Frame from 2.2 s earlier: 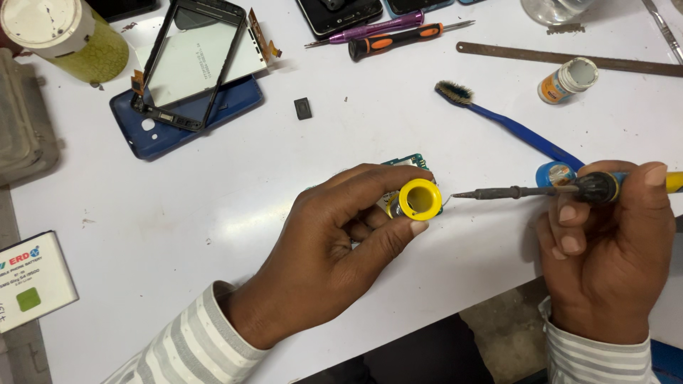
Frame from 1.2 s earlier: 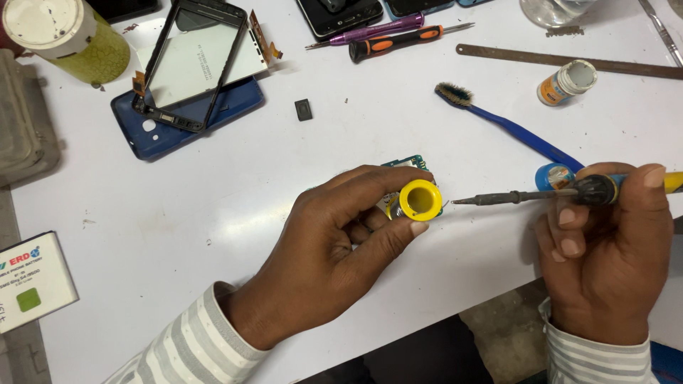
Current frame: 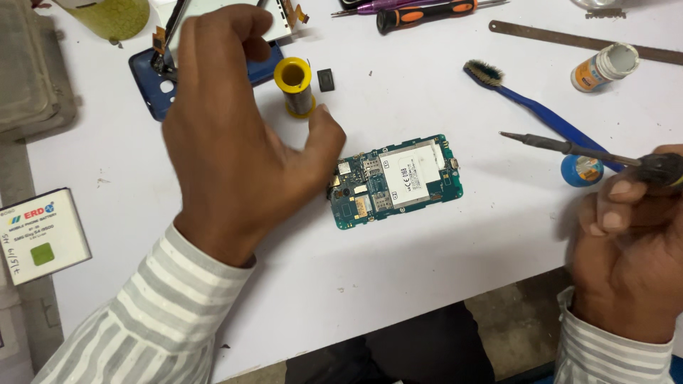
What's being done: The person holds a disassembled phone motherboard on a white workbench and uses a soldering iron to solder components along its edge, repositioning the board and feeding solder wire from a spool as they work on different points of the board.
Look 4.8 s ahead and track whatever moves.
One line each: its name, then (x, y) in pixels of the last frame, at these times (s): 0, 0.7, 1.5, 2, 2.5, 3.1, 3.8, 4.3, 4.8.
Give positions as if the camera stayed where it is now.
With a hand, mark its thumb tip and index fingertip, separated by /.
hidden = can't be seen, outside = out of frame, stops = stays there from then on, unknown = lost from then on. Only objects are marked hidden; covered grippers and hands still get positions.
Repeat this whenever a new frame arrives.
blue and yellow soldering iron: (656, 169) (633, 184) (612, 237) (634, 235) (635, 228) (630, 205) (661, 223) (644, 232) (626, 239)
green phone motherboard: (395, 181) (407, 164) (400, 162) (405, 169) (390, 191) (416, 211) (406, 176) (403, 179) (409, 174)
left hand: (325, 106)/(276, 41) (411, 206)/(408, 110) (411, 201)/(403, 104) (411, 207)/(412, 111) (415, 194)/(382, 134) (382, 244)/(410, 185) (410, 220)/(401, 133) (405, 219)/(404, 129) (411, 213)/(414, 133)
right hand: outside/(641, 196) (657, 218)/(626, 212) (634, 256)/(633, 230) (630, 255)/(627, 231) (631, 255)/(626, 231) (640, 256)/(630, 231) (649, 255)/(635, 231) (650, 259)/(634, 234) (650, 260)/(630, 236)

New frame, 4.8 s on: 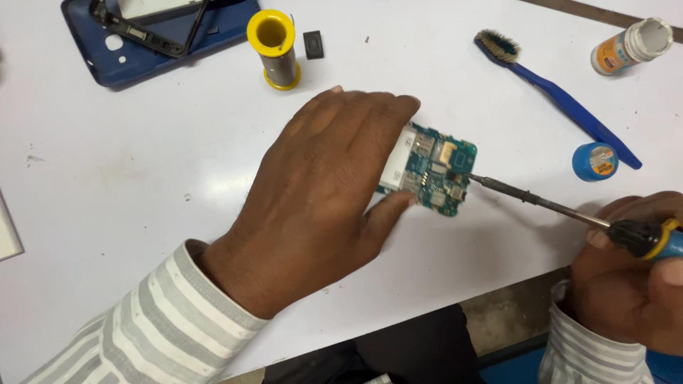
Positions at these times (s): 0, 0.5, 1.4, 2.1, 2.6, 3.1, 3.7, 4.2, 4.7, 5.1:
blue and yellow soldering iron: (630, 235) (624, 232) (609, 227) hidden hidden (610, 227) (608, 227) (606, 228) (613, 230) (606, 230)
left hand: (404, 202)/(414, 107) (416, 206)/(428, 114) stops
right hand: (654, 259)/(634, 231) (656, 255)/(632, 228) (643, 251)/(629, 223) unknown

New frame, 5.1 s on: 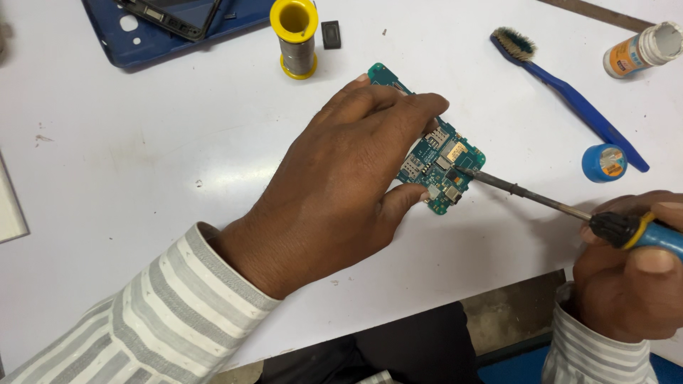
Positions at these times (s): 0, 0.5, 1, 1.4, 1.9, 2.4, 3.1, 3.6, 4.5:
blue and yellow soldering iron: (610, 227) (610, 227) (601, 225) (590, 222) (589, 223) (590, 222) (591, 222) (590, 221) (630, 206)
green phone motherboard: (429, 149) (429, 149) (426, 147) (422, 143) (422, 144) (422, 143) (421, 142) (420, 142) (423, 137)
left hand: (428, 201)/(445, 104) (430, 201)/(448, 100) (425, 199)/(442, 104) (421, 196)/(438, 101) (421, 197)/(437, 100) (422, 198)/(438, 100) (421, 197)/(437, 102) (421, 197)/(438, 99) (418, 191)/(440, 99)
right hand: (651, 253)/(640, 227) (647, 251)/(639, 228) (642, 247)/(639, 227) (638, 240)/(636, 221) (632, 237)/(634, 221) (629, 235)/(633, 222) (622, 233)/(627, 220) (624, 233)/(626, 222) outside/(653, 212)

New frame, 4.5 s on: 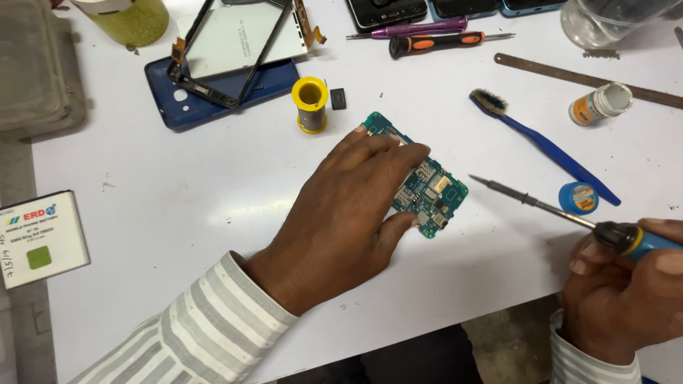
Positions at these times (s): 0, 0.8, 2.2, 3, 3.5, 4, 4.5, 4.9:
blue and yellow soldering iron: (613, 236) (624, 235) (642, 222) (643, 211) (639, 214) (644, 210) (625, 228) (622, 276)
green phone motherboard: (417, 179) (410, 181) (415, 173) (419, 158) stops
left hand: (416, 225)/(428, 150) (387, 228)/(381, 206) (387, 217)/(384, 195) (384, 218)/(382, 194) (383, 226)/(386, 195) (390, 221)/(386, 189) (379, 204)/(386, 169) (378, 213)/(392, 168)
right hand: (663, 254)/(635, 242) outside/(647, 248) outside/(665, 233) outside/(674, 220) outside/(668, 222) outside/(673, 216) outside/(639, 201) (667, 254)/(642, 258)

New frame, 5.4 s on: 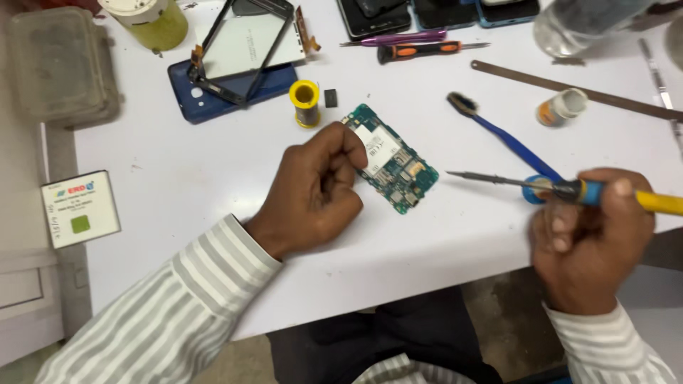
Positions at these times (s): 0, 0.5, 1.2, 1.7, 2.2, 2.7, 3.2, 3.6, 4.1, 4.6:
blue and yellow soldering iron: (569, 190) (556, 183) (556, 190) (575, 172) (573, 167) (573, 192) (578, 204) (574, 176) (568, 159) (565, 155)
left hand: (351, 192)/(355, 167) (351, 186)/(356, 160) (355, 204)/(361, 149) (357, 166)/(354, 140) (360, 157)/(354, 133) (352, 187)/(348, 155) (351, 173)/(354, 142) (346, 158)/(343, 137) (350, 149)/(346, 125) (350, 152)/(346, 127)
right hand: (625, 188)/(588, 195) (608, 174)/(576, 184) (620, 180)/(577, 194) (632, 163)/(586, 179) (633, 156)/(584, 171) (628, 189)/(582, 199) (631, 189)/(581, 204) (626, 173)/(582, 188) (626, 148)/(584, 162) (617, 140)/(577, 153)

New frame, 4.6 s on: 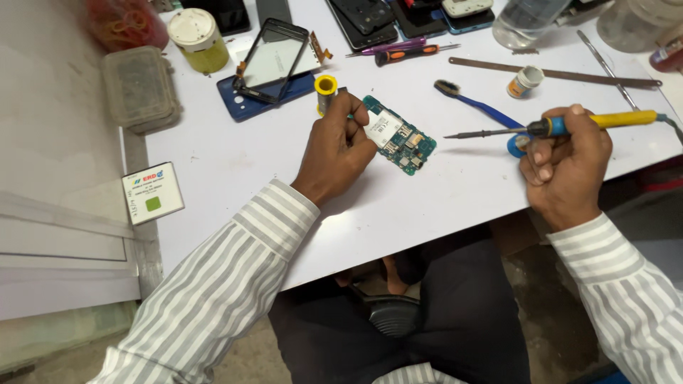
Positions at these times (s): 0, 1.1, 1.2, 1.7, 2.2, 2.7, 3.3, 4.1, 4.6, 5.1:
blue and yellow soldering iron: (541, 128) (541, 133) (543, 137) (542, 132) (537, 130) (544, 138) (545, 137) (560, 170) (547, 177) (545, 147)
left hand: (366, 145)/(360, 124) (377, 126)/(364, 110) (378, 125)/(366, 109) (377, 130)/(365, 116) (371, 143)/(361, 129) (381, 156)/(373, 136) (373, 155)/(371, 143) (376, 168)/(378, 138) (373, 171)/(375, 144) (381, 156)/(383, 120)
right hand: (578, 109)/(550, 125) (557, 100)/(545, 138) (563, 101)/(547, 137) (564, 98)/(547, 135) (550, 104)/(530, 130) (556, 112)/(532, 140) (559, 109)/(537, 142) (605, 167)/(569, 176) (581, 172)/(550, 179) (578, 157)/(552, 154)

